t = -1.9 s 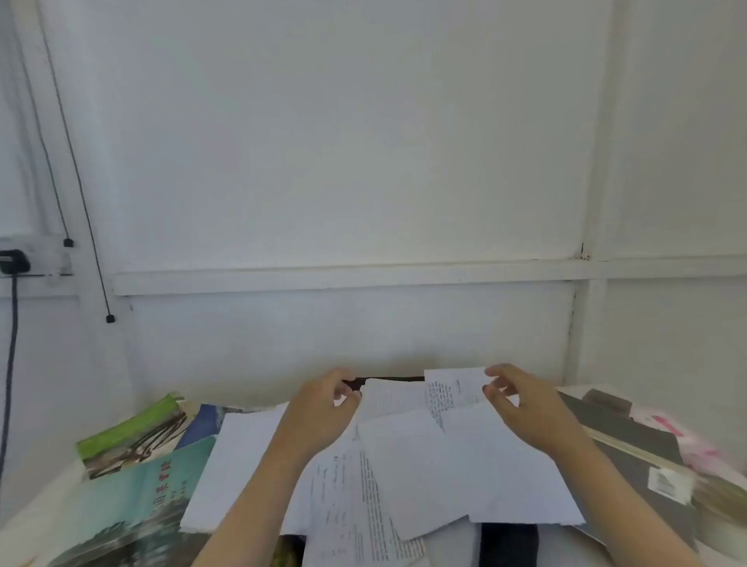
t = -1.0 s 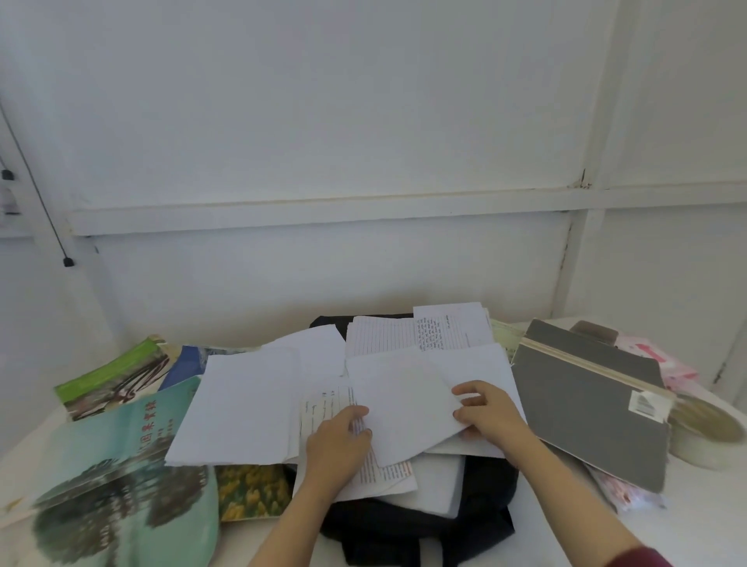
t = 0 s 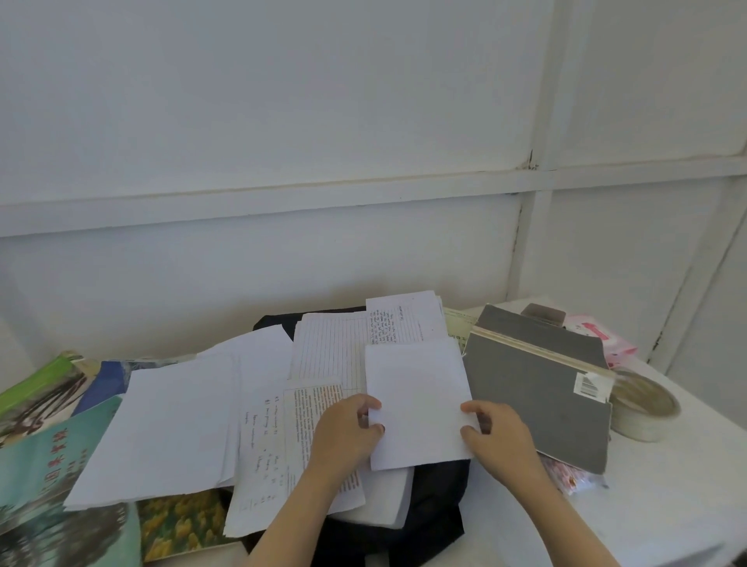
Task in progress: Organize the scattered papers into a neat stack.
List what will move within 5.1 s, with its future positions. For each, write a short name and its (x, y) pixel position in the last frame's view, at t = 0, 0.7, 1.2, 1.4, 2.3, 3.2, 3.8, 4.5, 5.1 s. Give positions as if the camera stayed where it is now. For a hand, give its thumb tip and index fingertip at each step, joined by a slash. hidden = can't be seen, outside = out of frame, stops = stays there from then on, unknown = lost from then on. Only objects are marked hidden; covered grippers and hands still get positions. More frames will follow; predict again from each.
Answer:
stack of white papers: (419, 402) (364, 402) (307, 454) (306, 455) (314, 423) (337, 407) (332, 426) (325, 437) (363, 379)
left hand: (381, 420)/(382, 398) (326, 413)/(321, 395) (266, 460)/(256, 435) (261, 476)/(244, 447) (276, 459)/(262, 430) (287, 397)/(290, 327) (316, 420)/(286, 365) (303, 423)/(261, 346) (323, 411)/(342, 375)
right hand: (465, 423)/(460, 402) (425, 429)/(401, 393) (362, 458)/(348, 433) (354, 453)/(342, 437) (372, 453)/(354, 417) (388, 398)/(369, 325) (379, 409)/(383, 352) (373, 409)/(386, 337) (410, 410)/(397, 373)

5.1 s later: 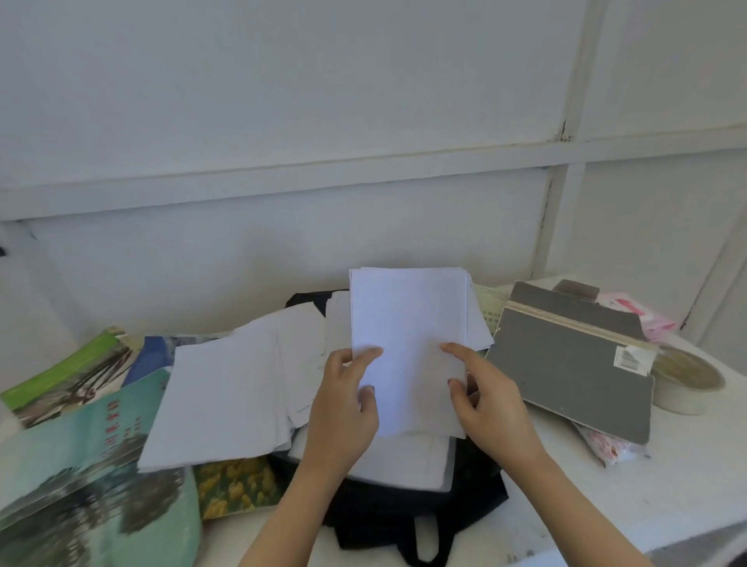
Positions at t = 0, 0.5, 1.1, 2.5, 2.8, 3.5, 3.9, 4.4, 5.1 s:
stack of white papers: (410, 348) (438, 307) (438, 317) (379, 350) (369, 350) (239, 383) (223, 419) (255, 361) (316, 374)
left hand: (368, 381)/(386, 344) (406, 323)/(415, 298) (411, 325)/(408, 308) (349, 345)/(344, 320) (338, 348)/(337, 320) (190, 387)/(185, 359) (173, 409)/(174, 390) (201, 344)/(199, 329) (275, 377)/(272, 355)
right hand: (452, 379)/(439, 344) (476, 303)/(459, 284) (472, 303)/(452, 291) (396, 344)/(391, 325) (390, 343)/(386, 324) (277, 358)/(258, 332) (267, 392)/(254, 368) (309, 343)/(286, 329) (339, 347)/(327, 337)

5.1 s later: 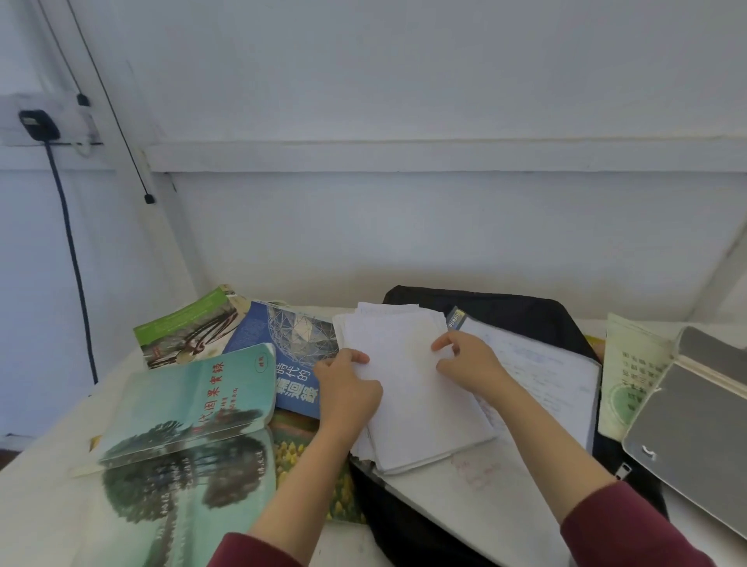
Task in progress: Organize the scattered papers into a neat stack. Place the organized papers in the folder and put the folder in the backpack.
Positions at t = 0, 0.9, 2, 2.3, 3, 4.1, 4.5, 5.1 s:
stack of white papers: (412, 386) (503, 341) (496, 332) (506, 339) (490, 332) (567, 406) (702, 469) (688, 536)
clear plastic document folder: (496, 438) (496, 438) (496, 438) (496, 438) (496, 438) (496, 438) (496, 438) (474, 438)
left hand: (369, 380)/(369, 355) (460, 342)/(469, 264) (438, 320)/(469, 285) (452, 332)/(475, 316) (461, 374)/(479, 367) (498, 389)/(517, 376) outside/(597, 495) (559, 545)/(583, 514)
right hand: (441, 360)/(429, 345) (540, 329)/(577, 260) (547, 333)/(529, 295) (552, 346)/(531, 312) (532, 374)/(512, 353) (617, 455)/(606, 410) outside outside

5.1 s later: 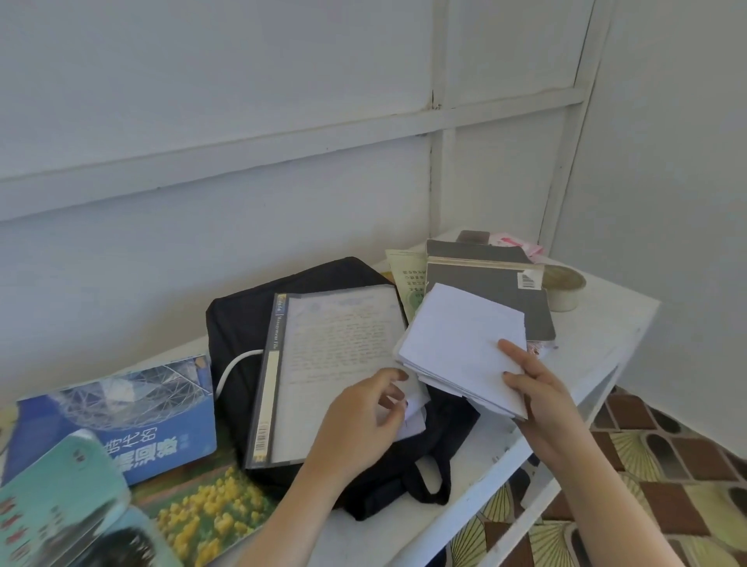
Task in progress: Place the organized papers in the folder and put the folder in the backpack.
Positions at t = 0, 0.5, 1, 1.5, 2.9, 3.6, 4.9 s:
stack of white papers: (465, 348) (450, 354) (376, 369) (299, 386) (272, 311) (285, 305) (294, 332)
clear plastic document folder: (335, 372) (337, 378) (269, 390) (245, 386) (248, 401) (246, 395) (228, 400)
left hand: (412, 399)/(415, 370) (345, 358)/(339, 341) (123, 370)/(125, 348) (57, 459)/(40, 441) (200, 401)/(177, 371) (178, 442)/(196, 407) (215, 439)/(181, 381)
right hand: (505, 373)/(496, 342) (496, 371)/(487, 339) (426, 372)/(413, 338) (354, 380)/(338, 350) (321, 333)/(299, 305) (326, 320)/(305, 300) (335, 343)/(311, 333)

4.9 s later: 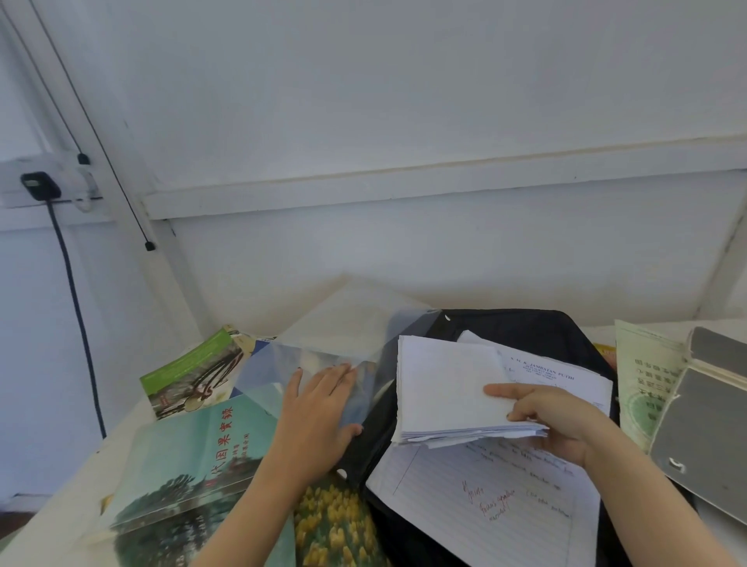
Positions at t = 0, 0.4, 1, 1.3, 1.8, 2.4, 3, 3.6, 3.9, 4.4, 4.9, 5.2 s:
stack of white papers: (462, 392) (413, 366) (364, 361) (334, 343) (323, 349) (320, 355) (322, 365) (383, 406) (430, 438) (494, 460) (498, 461) (504, 489)
clear plastic document folder: (379, 415) (377, 437) (396, 424) (394, 407) (392, 408) (393, 405) (398, 411) (388, 445) (444, 458) (498, 471) (502, 474) (497, 504)
left hand: (356, 450)/(349, 381) (357, 472)/(352, 390) (361, 441)/(361, 362) (354, 434)/(358, 361) (349, 439)/(355, 371) (350, 431)/(361, 383) (282, 390)/(264, 382) (415, 396)/(421, 340) outside/(507, 473) (415, 501)/(424, 461) (416, 484)/(417, 426) (424, 458)/(424, 413)
right hand: (505, 418)/(481, 394) (449, 389)/(437, 354) (407, 388)/(402, 361) (372, 377)/(371, 351) (362, 373)/(365, 366) (384, 384)/(378, 366) (439, 467)/(435, 430) (515, 391)/(504, 372) (500, 481)/(557, 421) (574, 517)/(603, 466) (561, 521)/(575, 453) (580, 547)/(563, 469)

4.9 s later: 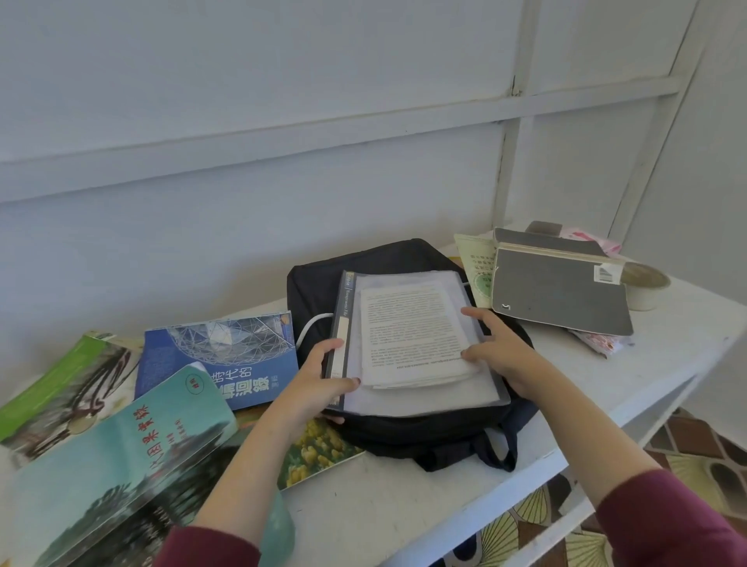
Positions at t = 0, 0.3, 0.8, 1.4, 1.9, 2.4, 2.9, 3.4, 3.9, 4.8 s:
stack of white papers: (414, 334) (425, 344) (438, 397) (511, 442) (604, 490) (644, 547) outside outside (513, 566) (507, 517)
clear plastic document folder: (418, 345) (422, 359) (435, 413) (496, 460) (579, 504) (616, 556) outside outside outside (503, 543)
black backpack: (409, 351) (409, 351) (409, 351) (409, 351) (409, 351) (409, 351) (409, 351) (357, 340) (364, 337) (363, 332)
left hand: (362, 378)/(347, 339) (363, 354)/(351, 326) (368, 418)/(376, 371) (437, 468)/(429, 406) (509, 486)/(506, 409) (452, 424)/(466, 381) (420, 365)/(441, 351) (401, 383)/(420, 390) (393, 342)/(402, 312) (395, 366)/(421, 325)
right hand: (459, 357)/(456, 314) (476, 356)/(455, 319) (487, 393)/(466, 369) (561, 458)/(540, 397) (668, 523)/(635, 450) outside/(730, 527) outside outside/(644, 563) outside/(599, 517) (571, 545)/(573, 477)

